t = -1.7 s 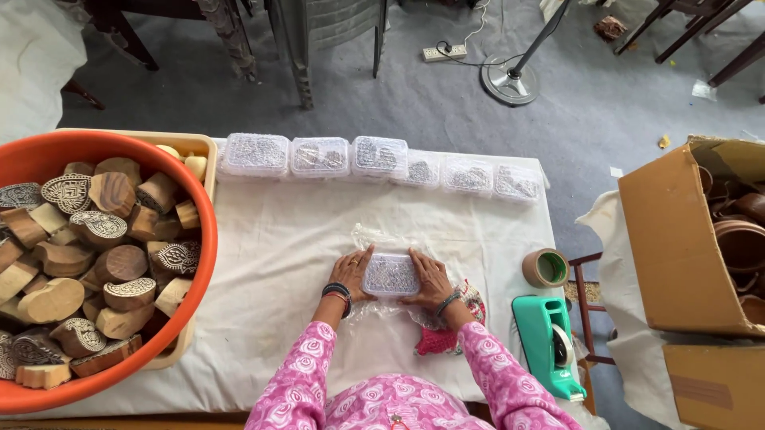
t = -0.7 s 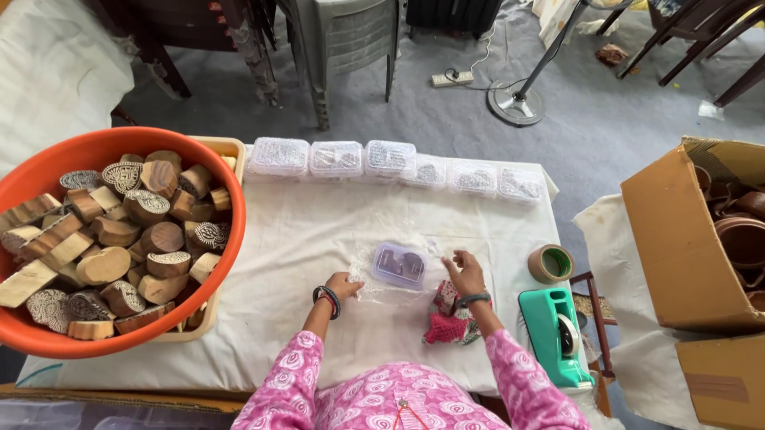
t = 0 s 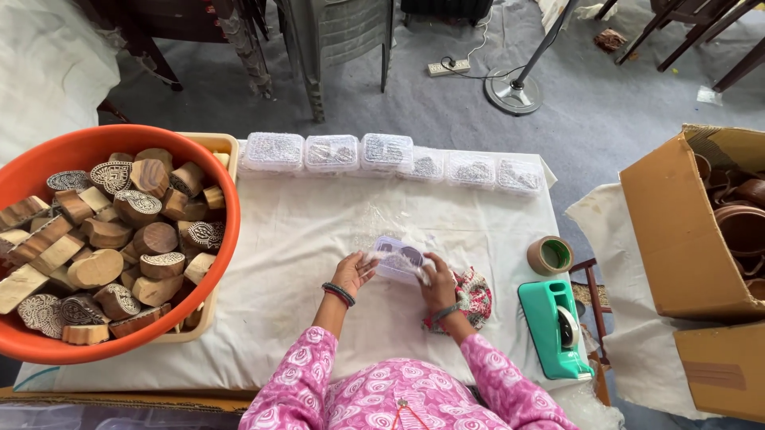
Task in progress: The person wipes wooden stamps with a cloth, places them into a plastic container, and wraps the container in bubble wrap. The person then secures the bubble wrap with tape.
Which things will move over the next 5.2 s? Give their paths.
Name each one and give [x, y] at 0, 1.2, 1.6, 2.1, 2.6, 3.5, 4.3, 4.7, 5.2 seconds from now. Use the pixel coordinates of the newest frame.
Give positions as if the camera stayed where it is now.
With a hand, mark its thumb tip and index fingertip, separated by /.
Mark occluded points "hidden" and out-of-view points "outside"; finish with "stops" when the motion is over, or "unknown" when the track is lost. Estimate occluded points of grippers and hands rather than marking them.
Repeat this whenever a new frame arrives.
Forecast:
left hand: [361, 251]/[364, 253] [406, 292]/[405, 262] [394, 290]/[406, 262] [395, 289]/[406, 261] [390, 288]/[402, 261] [344, 267]/[349, 268] [393, 277]/[397, 254] stops
right hand: [417, 275]/[421, 268] [422, 244]/[427, 239] [469, 250]/[471, 238] [400, 238]/[411, 231] [399, 264]/[396, 250] [393, 273]/[392, 252] [419, 268]/[434, 246] [452, 277]/[452, 273] [418, 257]/[420, 254]

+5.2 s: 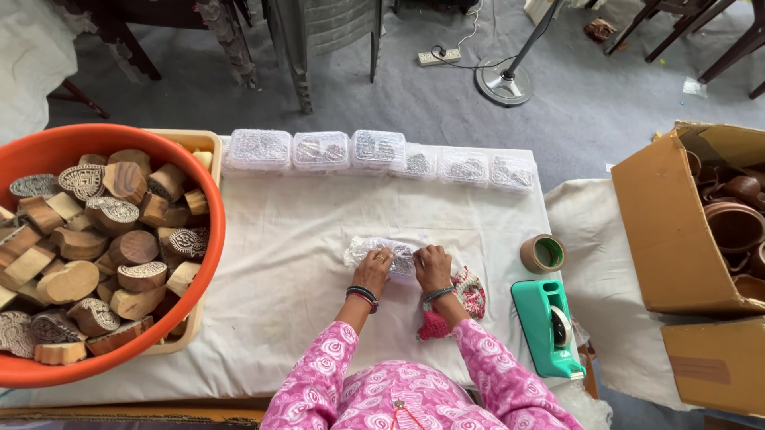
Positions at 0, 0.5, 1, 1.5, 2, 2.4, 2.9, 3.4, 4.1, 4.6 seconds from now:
right hand: [413, 257]/[415, 254] [407, 264]/[405, 256] [412, 276]/[407, 265] [421, 280]/[420, 266] [438, 269]/[437, 251] [453, 259]/[463, 252] [427, 268]/[434, 260] [414, 260]/[428, 254] [407, 268]/[409, 254] [405, 281]/[401, 259]

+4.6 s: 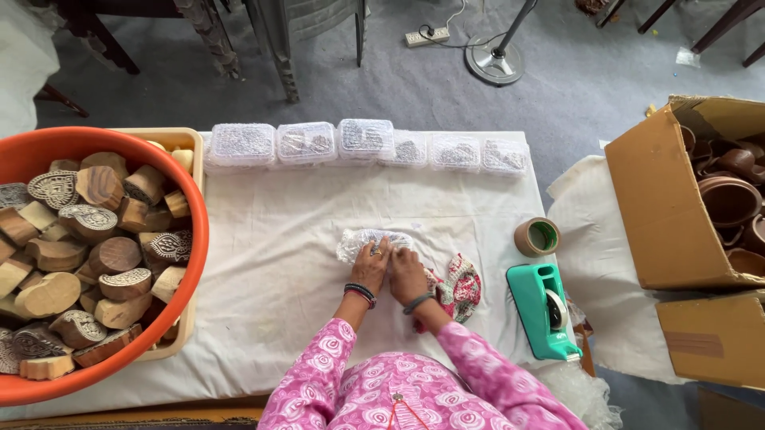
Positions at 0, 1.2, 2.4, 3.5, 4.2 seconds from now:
left hand: [379, 259]/[390, 242] [387, 269]/[390, 241] [329, 241]/[321, 236] [349, 241]/[355, 213] [315, 228]/[316, 225]
right hand: [399, 273]/[394, 250] [397, 263]/[392, 245] [387, 241]/[396, 218] stops

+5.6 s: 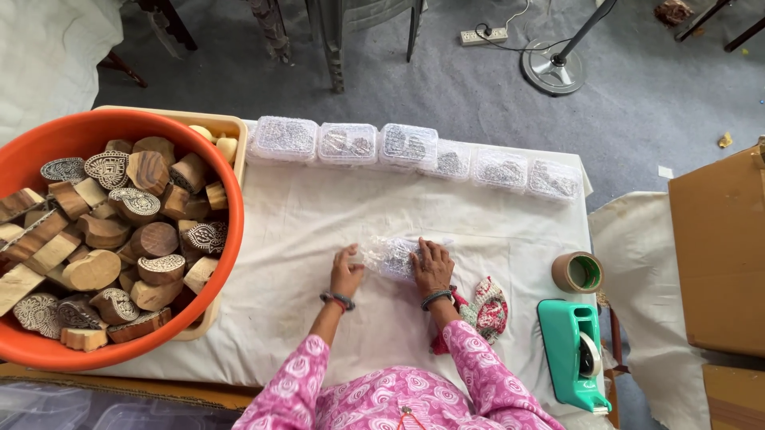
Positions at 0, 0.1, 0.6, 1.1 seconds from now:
left hand: [359, 267]/[356, 245] [365, 278]/[358, 248] [364, 270]/[375, 259] [378, 264]/[371, 253]

